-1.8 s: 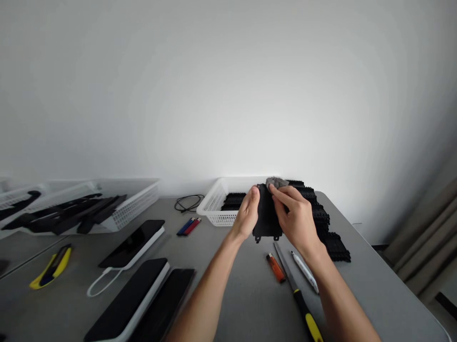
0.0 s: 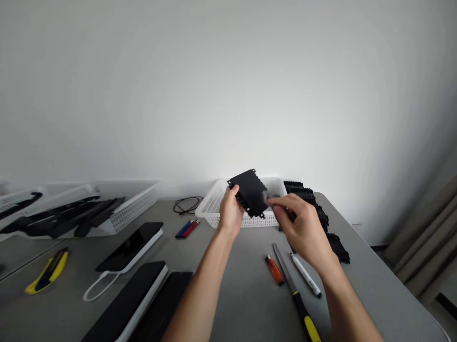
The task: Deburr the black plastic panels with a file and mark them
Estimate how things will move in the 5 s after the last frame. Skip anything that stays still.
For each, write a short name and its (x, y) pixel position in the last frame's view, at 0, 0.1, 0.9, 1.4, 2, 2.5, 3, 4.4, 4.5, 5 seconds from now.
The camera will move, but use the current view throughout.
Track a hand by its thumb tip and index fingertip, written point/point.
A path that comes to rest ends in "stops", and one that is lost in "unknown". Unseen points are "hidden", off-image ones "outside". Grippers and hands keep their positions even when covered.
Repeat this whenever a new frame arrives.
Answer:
black plastic panel: (250, 193) (253, 188) (274, 209) (259, 206) (245, 200) (246, 190) (246, 190) (260, 189) (257, 188) (256, 187)
gray abrasive cloth: (268, 198) (283, 201) (285, 181) (282, 187) (268, 205) (273, 213) (247, 284) (238, 296) stops
white marker pen: (306, 275) (306, 275) (306, 275) (306, 275) (306, 275) (306, 275) (306, 275) (306, 275) (306, 275) (295, 254)
left hand: (239, 184)/(246, 181) (241, 186)/(244, 183) (274, 207)/(272, 194) (264, 195)/(260, 191) (250, 190)/(248, 187) (250, 193)/(244, 189) (244, 195)/(244, 200) (256, 197)/(255, 183) (253, 196)/(252, 183) (249, 195)/(249, 181)
right hand: (280, 209)/(266, 205) (285, 199)/(277, 195) (289, 188)/(285, 177) (281, 196)/(272, 184) (275, 216)/(262, 215) (281, 215)/(268, 217) (248, 286)/(232, 280) (278, 202)/(279, 196) (284, 220)/(285, 221) (307, 265)/(296, 251)

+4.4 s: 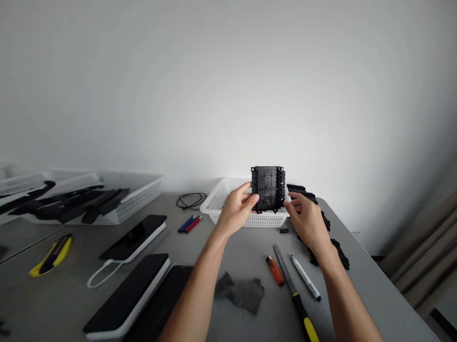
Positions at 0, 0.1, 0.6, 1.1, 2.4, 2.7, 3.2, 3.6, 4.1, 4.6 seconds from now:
black plastic panel: (268, 188) (265, 187) (264, 186) (264, 187) (270, 190) (269, 191) (271, 194) (270, 194) (278, 200) (275, 195)
white marker pen: (306, 277) (306, 277) (297, 255) (311, 216) (293, 198) (306, 197) (299, 204) (299, 204) (309, 197) (309, 197)
left hand: (264, 195)/(262, 182) (261, 194)/(260, 182) (257, 193)/(257, 180) (259, 193)/(258, 180) (264, 196)/(264, 184) (264, 196)/(263, 184) (266, 196)/(264, 186) (264, 197)/(262, 187) (272, 203)/(270, 191) (267, 198)/(263, 186)
right hand: (284, 202)/(284, 196) (288, 220)/(289, 222) (307, 267)/(297, 253) (300, 212)/(299, 203) (281, 200)/(283, 209) (293, 197)/(288, 200) (285, 201)/(282, 200) (286, 202)/(282, 199) (295, 193)/(292, 185) (300, 195)/(298, 184)

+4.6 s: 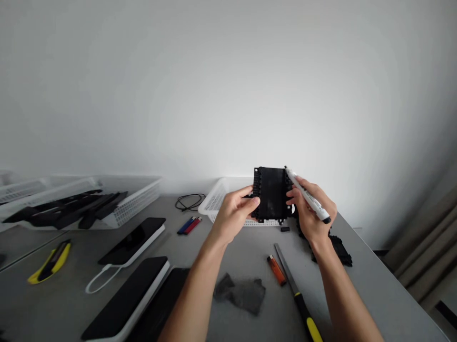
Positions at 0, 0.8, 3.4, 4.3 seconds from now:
black plastic panel: (273, 194) (231, 172) (260, 197) (260, 197)
black plastic panel: (338, 250) (338, 250) (338, 250) (328, 247)
white marker pen: (308, 196) (308, 271) (317, 288) (317, 288)
left hand: (264, 197)/(261, 185) (225, 179)/(225, 172) (249, 190)/(248, 186) (253, 238)/(257, 232)
right hand: (298, 194)/(296, 183) (314, 285)/(306, 270) unknown

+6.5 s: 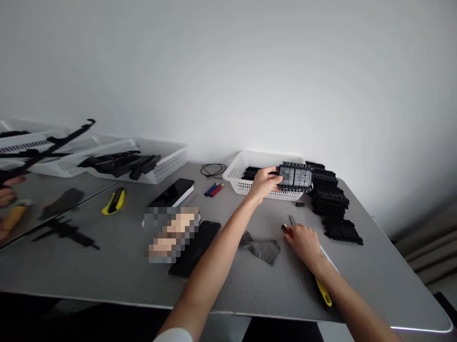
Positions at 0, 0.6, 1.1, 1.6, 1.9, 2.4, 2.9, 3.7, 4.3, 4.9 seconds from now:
black plastic panel: (295, 177) (294, 174) (293, 170) (294, 170) (297, 170) (289, 170) (292, 173) (289, 174) (279, 171) (285, 174)
orange lighter: (287, 231) (278, 241) (320, 173) (322, 170) (326, 169) (323, 168) (281, 192) (282, 187) (302, 182) (282, 185)
left hand: (283, 178)/(282, 172) (282, 175)/(281, 169) (279, 172)/(277, 167) (279, 172)/(279, 167) (279, 173)/(280, 166) (274, 176)/(274, 164) (276, 178)/(278, 165) (274, 179)/(279, 167) (267, 175)/(266, 162) (272, 179)/(274, 166)
right hand: (288, 234)/(291, 236) (280, 242)/(281, 240) (310, 178)/(309, 179) (309, 168)/(313, 173) (312, 168)/(315, 172) (315, 162)/(314, 172) (279, 180)/(278, 190) (285, 180)/(285, 186) (304, 174)/(304, 179) (284, 179)/(283, 185)

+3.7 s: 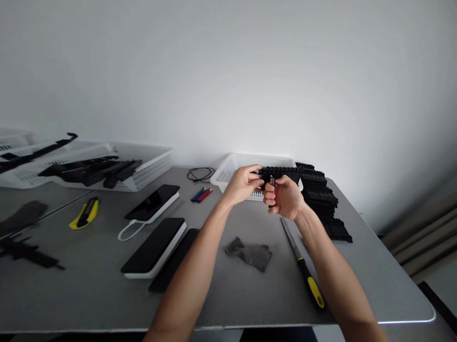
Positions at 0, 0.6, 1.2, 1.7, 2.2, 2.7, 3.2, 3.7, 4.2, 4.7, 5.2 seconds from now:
black plastic panel: (280, 176) (270, 173) (276, 176) (272, 171) (274, 169) (272, 175) (278, 172) (277, 173) (277, 172) (268, 169) (271, 167)
orange lighter: (273, 190) (292, 183) (272, 188) (281, 180) (298, 174) (288, 180) (277, 186) (282, 185) (283, 185) (282, 178) (301, 171)
left hand: (265, 182)/(269, 170) (257, 178)/(257, 165) (262, 182)/(264, 168) (261, 178)/(259, 166) (269, 178)/(269, 173) (264, 180)/(263, 172) (265, 183)/(268, 178) (265, 183)/(268, 177) (266, 183)/(267, 176) (264, 178)/(262, 170) (267, 173)/(261, 165)
right hand: (276, 182)/(275, 189) (295, 175)/(294, 181) (274, 182)/(274, 188) (278, 173)/(282, 182) (285, 167)/(292, 176) unknown

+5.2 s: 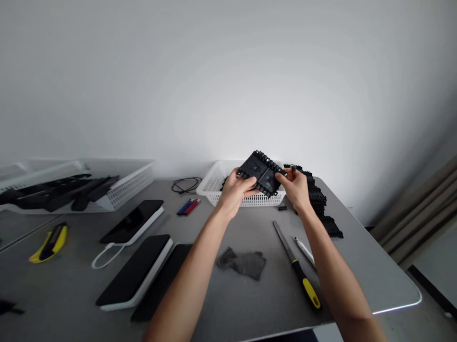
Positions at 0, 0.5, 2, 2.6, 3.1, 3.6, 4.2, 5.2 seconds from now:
black plastic panel: (261, 173) (266, 179) (266, 178) (263, 178) (269, 178) (269, 178) (260, 177) (266, 185)
orange lighter: (291, 175) (296, 171) (271, 190) (284, 184) (267, 196) (261, 194) (282, 185) (293, 175)
left hand: (257, 179)/(251, 172) (255, 184)/(251, 181) (253, 185)/(247, 182) (250, 183)/(244, 180) (255, 186)/(251, 183) (255, 186)/(251, 182) (250, 183)/(242, 179) (258, 180)/(257, 177)
right hand: (277, 174)/(282, 174) (284, 170)/(287, 169) (274, 184)/(273, 190) (284, 181)/(283, 186) (266, 186)/(267, 193) (264, 189)/(264, 194) (288, 174)/(287, 183) (279, 172)/(281, 176)

